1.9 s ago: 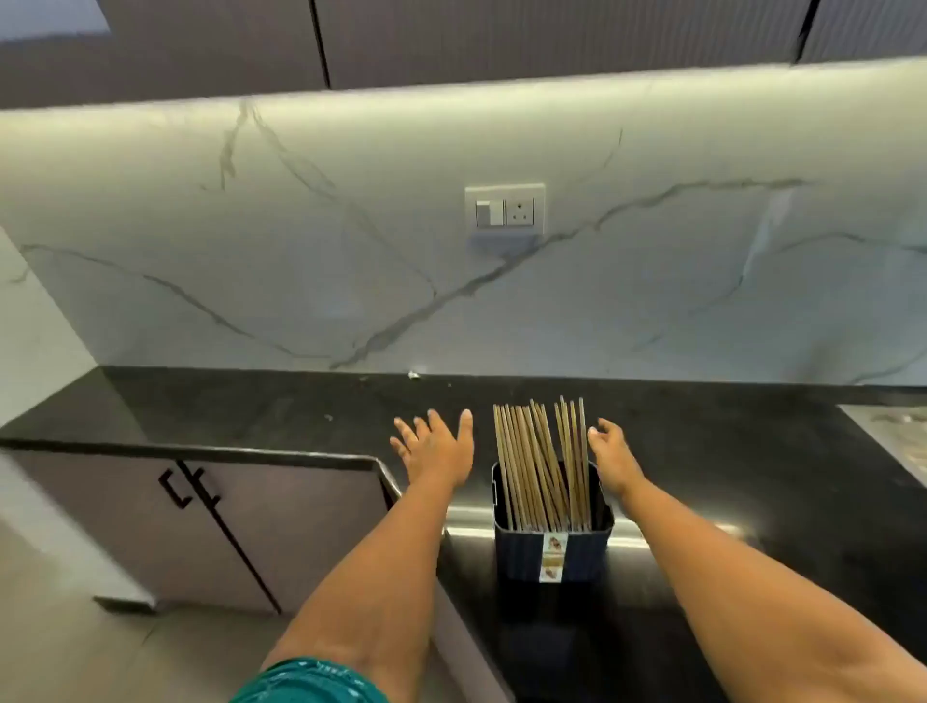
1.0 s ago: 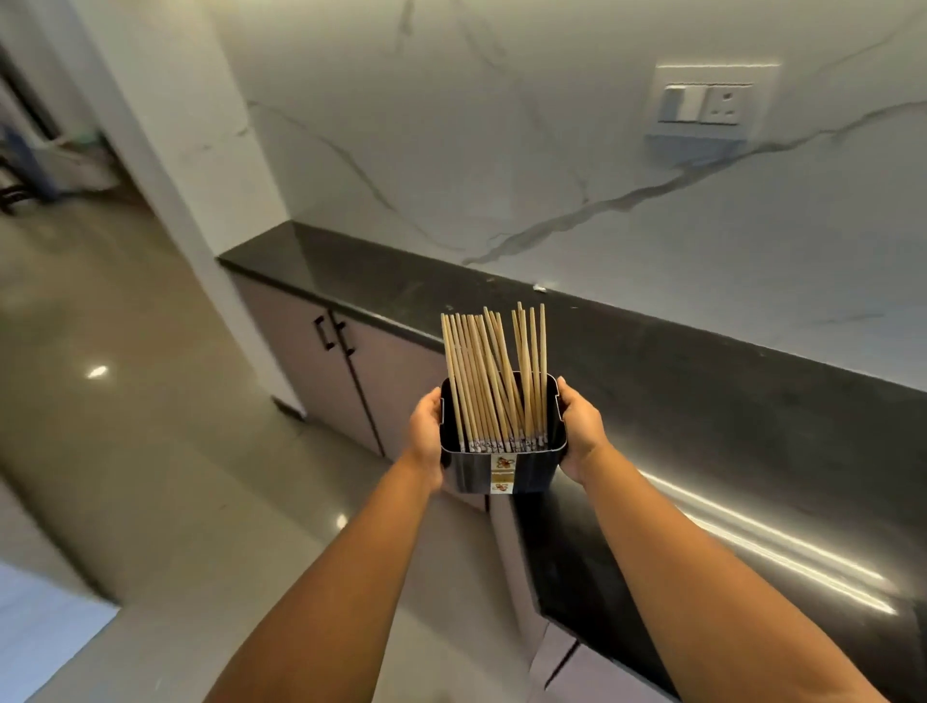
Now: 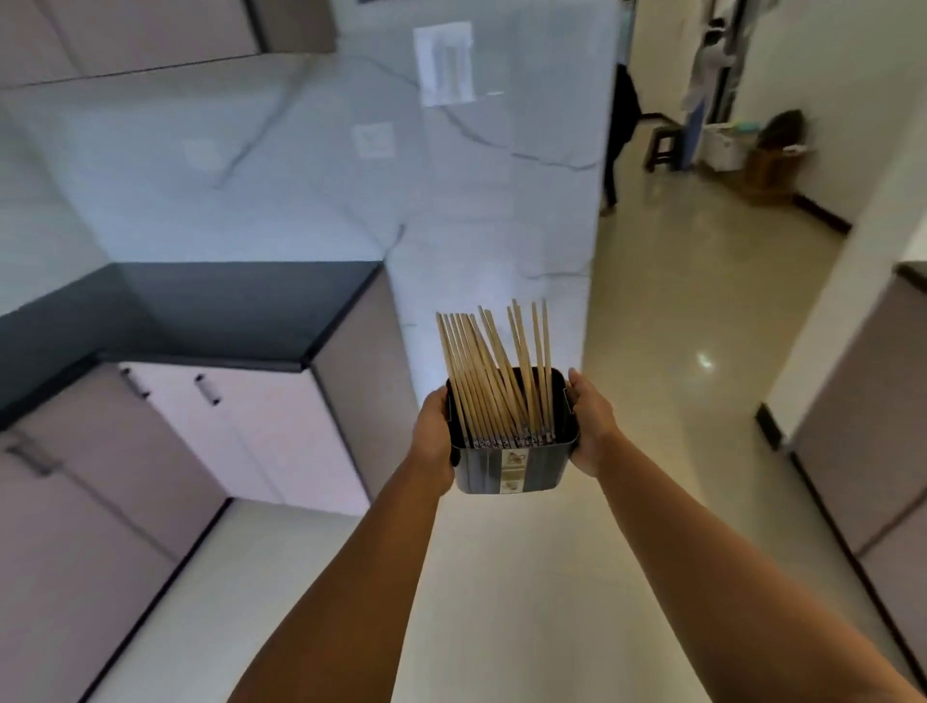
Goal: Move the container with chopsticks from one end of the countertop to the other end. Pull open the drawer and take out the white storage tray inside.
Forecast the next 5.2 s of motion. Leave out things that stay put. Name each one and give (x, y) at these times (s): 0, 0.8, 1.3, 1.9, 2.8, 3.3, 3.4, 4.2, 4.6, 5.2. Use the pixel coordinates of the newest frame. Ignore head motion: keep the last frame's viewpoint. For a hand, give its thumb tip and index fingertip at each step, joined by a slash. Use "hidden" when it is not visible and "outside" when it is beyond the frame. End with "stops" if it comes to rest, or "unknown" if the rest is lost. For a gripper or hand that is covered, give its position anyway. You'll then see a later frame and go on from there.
dark ribbed plastic container: (511, 442) (83, 526) outside outside outside outside stops
left hand: (438, 389)/(473, 396) outside outside outside outside outside outside outside outside outside
right hand: (557, 376)/(517, 387) (64, 436)/(44, 476) outside outside outside outside outside outside outside outside

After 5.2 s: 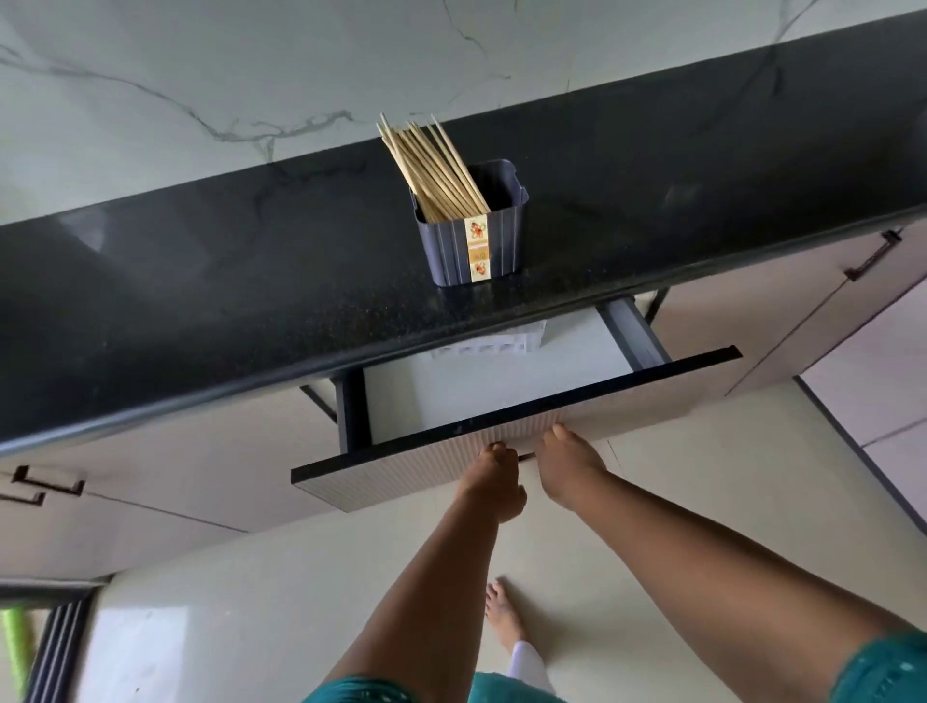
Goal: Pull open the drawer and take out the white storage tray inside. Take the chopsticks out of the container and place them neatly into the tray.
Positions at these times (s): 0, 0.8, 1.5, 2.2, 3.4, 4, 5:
pinkish drawer with black handle: (514, 413) (546, 513) (556, 535) (533, 487) stops
white slotted storage tray: (485, 339) (485, 339) (485, 339) (485, 339) (527, 468) stops
left hand: (520, 490)/(511, 463) outside/(570, 669) outside (530, 530)/(493, 469) (452, 510)/(442, 491) (496, 219)/(485, 201) (465, 186)/(462, 156)
right hand: (551, 463)/(542, 439) (642, 688)/(618, 633) outside/(623, 697) (589, 489)/(595, 488) (611, 448)/(616, 437) (504, 189)/(510, 186) (479, 167)/(478, 170)

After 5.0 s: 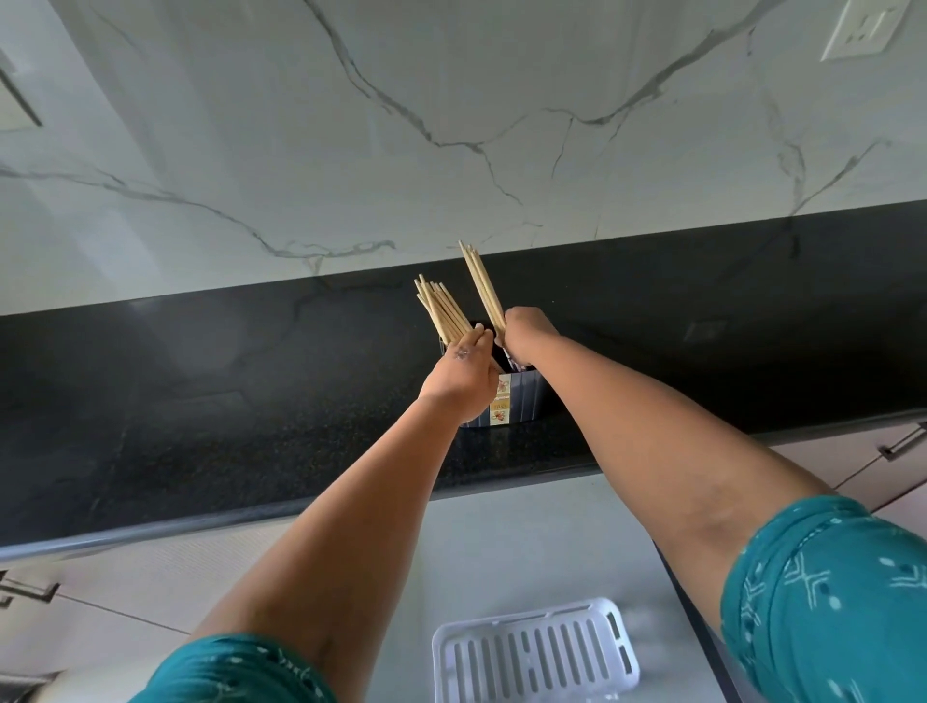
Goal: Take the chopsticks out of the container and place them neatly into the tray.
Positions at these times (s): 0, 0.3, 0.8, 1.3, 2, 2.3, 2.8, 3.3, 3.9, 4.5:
bunch of wooden chopsticks: (488, 300) (488, 251) (496, 563) (513, 659) (522, 653) (523, 661) (518, 657) (520, 653) (527, 675) (524, 673)
left hand: (491, 357)/(491, 326) (502, 282)/(469, 276) (506, 561)/(516, 550) (429, 643)/(428, 622) (501, 688)/(480, 633) (484, 694)/(474, 638) (517, 701)/(475, 654) outside/(477, 639) outside/(471, 647) (479, 697)/(479, 659)
right hand: (506, 333)/(505, 333) (503, 277)/(489, 301) (571, 585)/(547, 559) (582, 645)/(546, 617) (594, 654)/(569, 631) (580, 650)/(549, 623) (593, 657)/(573, 654) (538, 672)/(554, 616) (560, 698)/(559, 634) (570, 699)/(565, 639)

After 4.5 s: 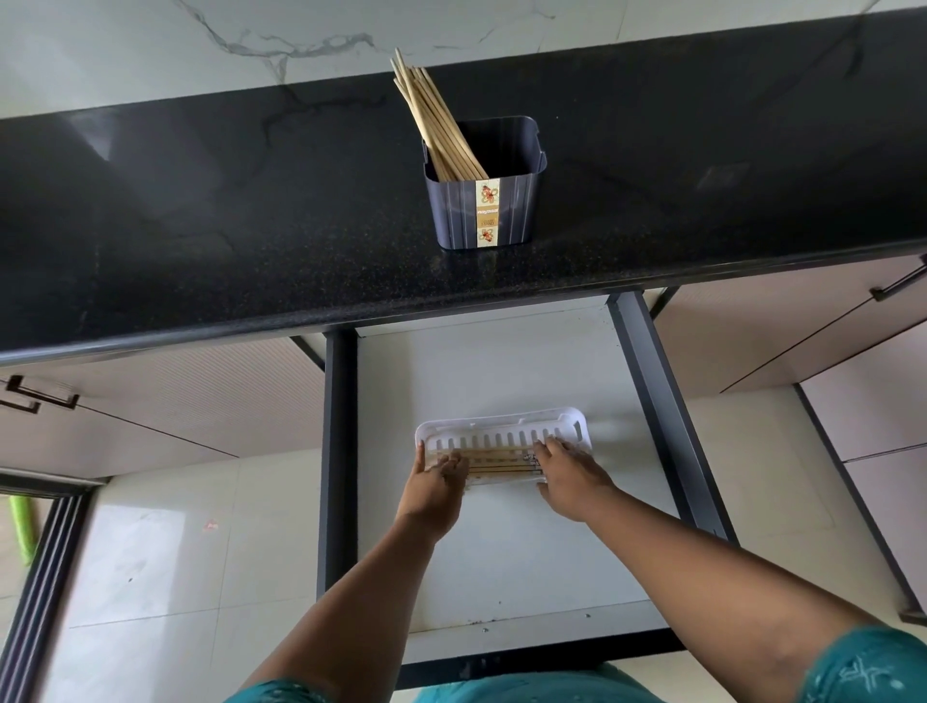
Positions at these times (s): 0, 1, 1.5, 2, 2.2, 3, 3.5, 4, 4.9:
left hand: (459, 476)/(461, 452) (407, 436)/(417, 452) (419, 456)/(426, 466) (412, 448)/(418, 453) (441, 452)/(434, 425) (487, 463)/(465, 414) (491, 223)/(486, 181) (441, 159)/(457, 132) (479, 63)/(454, 63)
right hand: (537, 480)/(538, 440) (597, 414)/(599, 430) (485, 457)/(470, 449) (478, 457)/(470, 461) (532, 449)/(530, 455) (559, 440)/(546, 433) (497, 227)/(496, 215) (458, 147)/(473, 148) (494, 56)/(472, 79)

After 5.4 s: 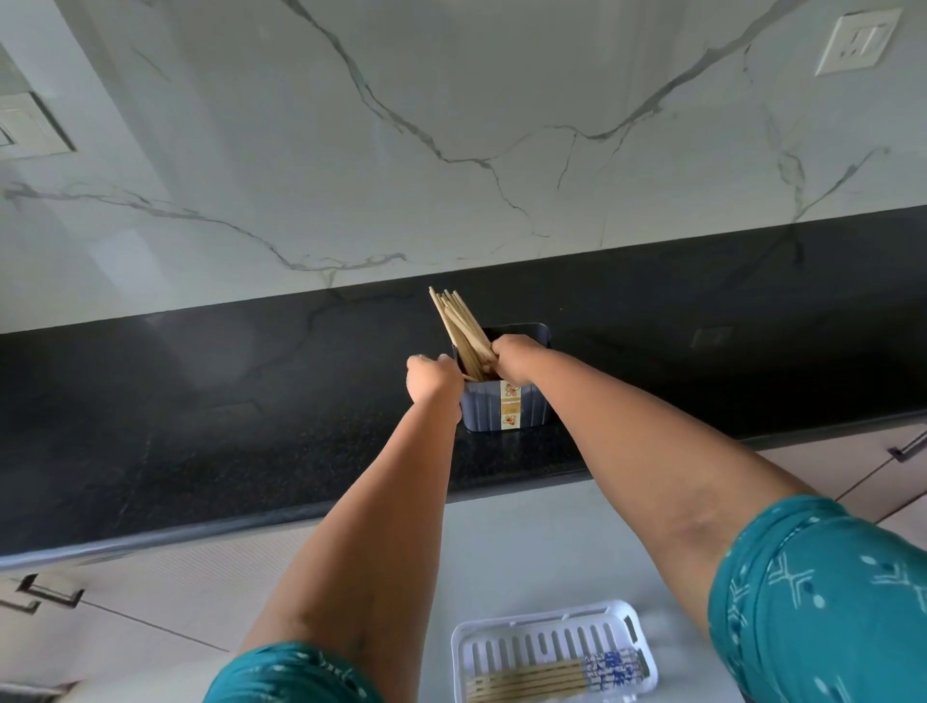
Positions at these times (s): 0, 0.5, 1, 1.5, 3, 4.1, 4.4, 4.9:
bunch of wooden chopsticks: (482, 345) (493, 343) (493, 444) (542, 657) (554, 663) (549, 654) stops
left hand: (440, 360)/(440, 361) (448, 299)/(462, 302) (420, 420)/(424, 422) (477, 657)/(447, 633) outside/(517, 641) (535, 549)/(531, 525) (504, 385)/(504, 361) (476, 375)/(483, 358)
right hand: (502, 371)/(496, 369) (492, 363)/(491, 369) (543, 460)/(562, 457) (611, 648)/(584, 618) (575, 676)/(590, 635) (535, 535)/(537, 525) (511, 357)/(507, 360) (500, 363)/(505, 363)

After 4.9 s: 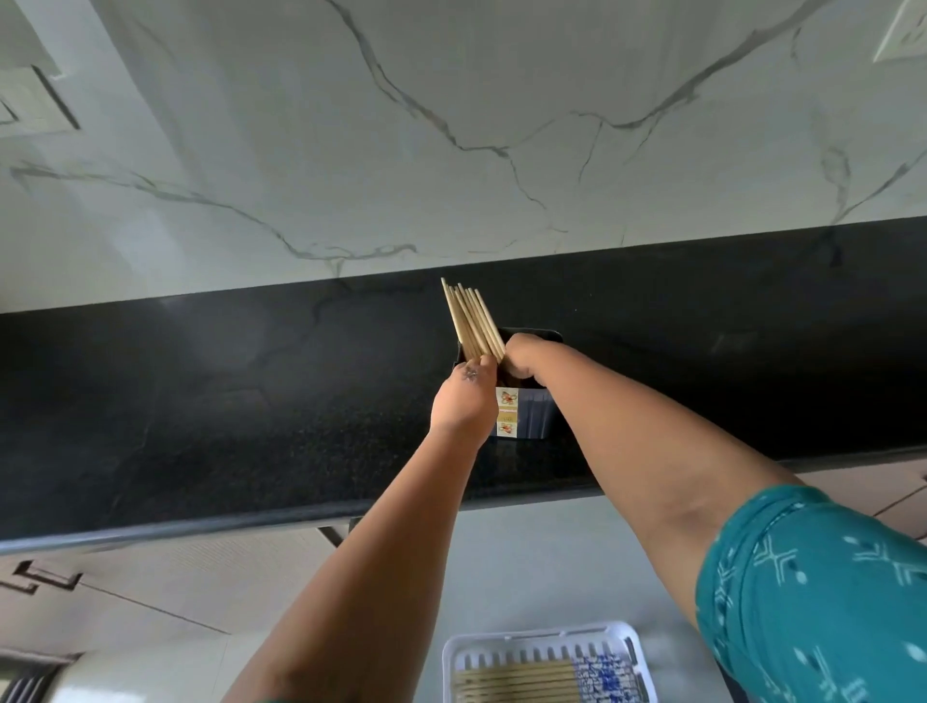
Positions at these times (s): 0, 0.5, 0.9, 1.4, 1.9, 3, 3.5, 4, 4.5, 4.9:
bunch of wooden chopsticks: hidden (497, 326) (578, 290) (530, 621) (529, 674) (539, 668) stops
left hand: (480, 381)/(489, 362) (469, 385)/(486, 356) (512, 416)/(515, 397) (526, 604)/(538, 614) (498, 673)/(495, 654) outside/(494, 653) outside/(486, 648) outside/(502, 649) outside/(488, 640) outside/(505, 652)
right hand: (506, 367)/(513, 367) (509, 359)/(517, 355) (558, 310)/(552, 307) (553, 665)/(541, 634) outside/(604, 686) (561, 686)/(577, 637) (562, 677)/(592, 630) (562, 672)/(575, 638) (560, 667)/(580, 625) (559, 683)/(571, 639)

